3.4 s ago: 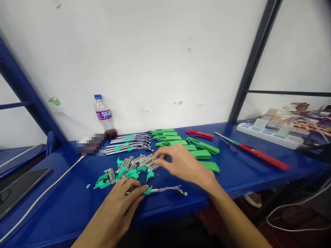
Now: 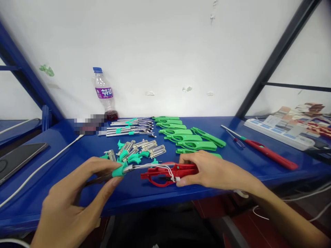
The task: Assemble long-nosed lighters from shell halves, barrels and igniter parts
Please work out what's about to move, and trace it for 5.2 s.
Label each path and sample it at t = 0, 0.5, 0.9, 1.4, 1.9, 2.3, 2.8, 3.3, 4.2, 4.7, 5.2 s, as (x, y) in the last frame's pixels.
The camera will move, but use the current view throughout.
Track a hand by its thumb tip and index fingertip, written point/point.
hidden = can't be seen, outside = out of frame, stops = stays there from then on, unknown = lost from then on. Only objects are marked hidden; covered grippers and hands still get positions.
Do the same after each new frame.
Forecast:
metal barrel with green collar and wires: (137, 175) (134, 175) (132, 175) (134, 176) (122, 169) (124, 169) (127, 169) (129, 170) (129, 169) (131, 170) (140, 175)
red shell half (cover): (173, 168) (175, 181) (175, 181) (175, 181) (175, 181) (172, 178) (175, 168) stops
red shell half (base): (170, 176) (170, 243) (170, 243) (169, 240) (173, 230) (180, 213) (222, 210) (189, 189) (175, 186) (174, 180) (171, 186)
right hand: (175, 184)/(187, 176) (168, 178)/(173, 173) (204, 197)/(217, 211) outside/(168, 236) unknown

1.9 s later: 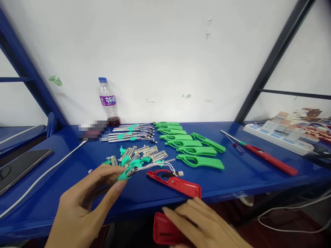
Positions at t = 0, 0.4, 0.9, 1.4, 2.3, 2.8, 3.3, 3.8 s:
metal barrel with green collar and wires: (126, 174) (128, 175) (130, 175) (132, 175) (132, 175) (134, 175) (142, 181) (138, 182)
red shell half (cover): (176, 184) (174, 184) (176, 174) stops
red shell half (base): (175, 238) (182, 218) (220, 213) (190, 195) (176, 191) (175, 185) (173, 191) (172, 193)
left hand: (124, 181)/(124, 175) (129, 180)/(127, 174) (132, 179)/(132, 174) (132, 180)/(133, 173) (135, 180)/(133, 174) (135, 181)/(135, 175) (143, 185)/(143, 179) (139, 187)/(140, 177)

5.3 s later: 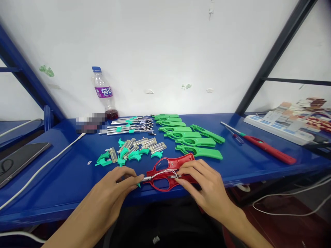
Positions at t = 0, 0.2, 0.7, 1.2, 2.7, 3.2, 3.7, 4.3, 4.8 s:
left hand: (131, 182)/(142, 184) (128, 183)/(144, 182) (117, 197)/(146, 183) (116, 197)/(145, 186) (124, 207)/(145, 188) (126, 202)/(145, 184) (139, 199)/(149, 185) (130, 192)/(146, 176) (130, 192)/(147, 176)

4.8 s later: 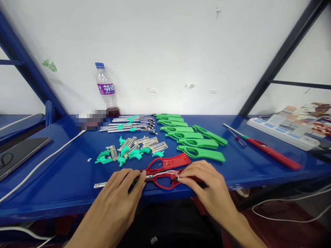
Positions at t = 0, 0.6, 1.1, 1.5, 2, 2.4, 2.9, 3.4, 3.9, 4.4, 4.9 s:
green plastic trigger: (136, 155) (136, 155) (136, 155) (146, 161) (165, 180) (168, 179) stops
left hand: (129, 191)/(148, 175) (135, 178)/(146, 170) (132, 152)/(133, 157) (137, 159)/(140, 165) (152, 175)/(160, 180) (150, 177)/(161, 179) (157, 174)/(163, 178) (152, 173)/(164, 175) (152, 173)/(166, 174) (162, 178)/(168, 178) (164, 180)/(168, 181)

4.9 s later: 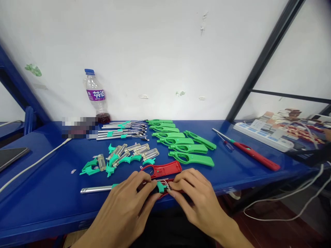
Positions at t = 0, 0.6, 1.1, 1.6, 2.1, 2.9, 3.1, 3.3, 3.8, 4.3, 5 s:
small clear gas tank: hidden hidden hidden hidden hidden hidden hidden hidden (150, 153) (150, 153) (150, 142)
left hand: (155, 189)/(159, 190) (153, 191)/(158, 189) (126, 182)/(139, 170) (127, 177)/(132, 182) (132, 160)/(137, 165) (138, 165)/(140, 168) (136, 163)/(138, 170) (135, 162)/(137, 170) (133, 164)/(135, 169) (130, 166)/(131, 173) (129, 166)/(129, 175)
right hand: (172, 189)/(172, 190) (172, 191)/(171, 193) (181, 160)/(176, 155) (166, 171)/(162, 165) (159, 169)/(154, 161) (155, 163)/(149, 161) (155, 162)/(149, 162) (161, 157)/(157, 157) (192, 135)/(188, 136) (157, 155)/(153, 157) (156, 144)/(155, 145)

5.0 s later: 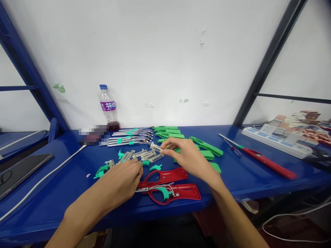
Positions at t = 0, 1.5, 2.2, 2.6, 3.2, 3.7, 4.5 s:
small clear gas tank: (156, 148) (150, 154) (149, 165) (158, 153) (155, 153) (150, 156) (152, 158)
left hand: (137, 172)/(137, 181) (142, 144)/(144, 146) (135, 148)/(143, 158) (132, 150)/(130, 147) (134, 151)/(132, 161) (129, 150)/(132, 170) (128, 165)/(134, 178)
right hand: (162, 151)/(161, 151) (152, 161)/(141, 157) (151, 174)/(137, 178) (163, 151)/(156, 165) (159, 151)/(163, 170) (153, 160)/(149, 171) (154, 166)/(158, 180)

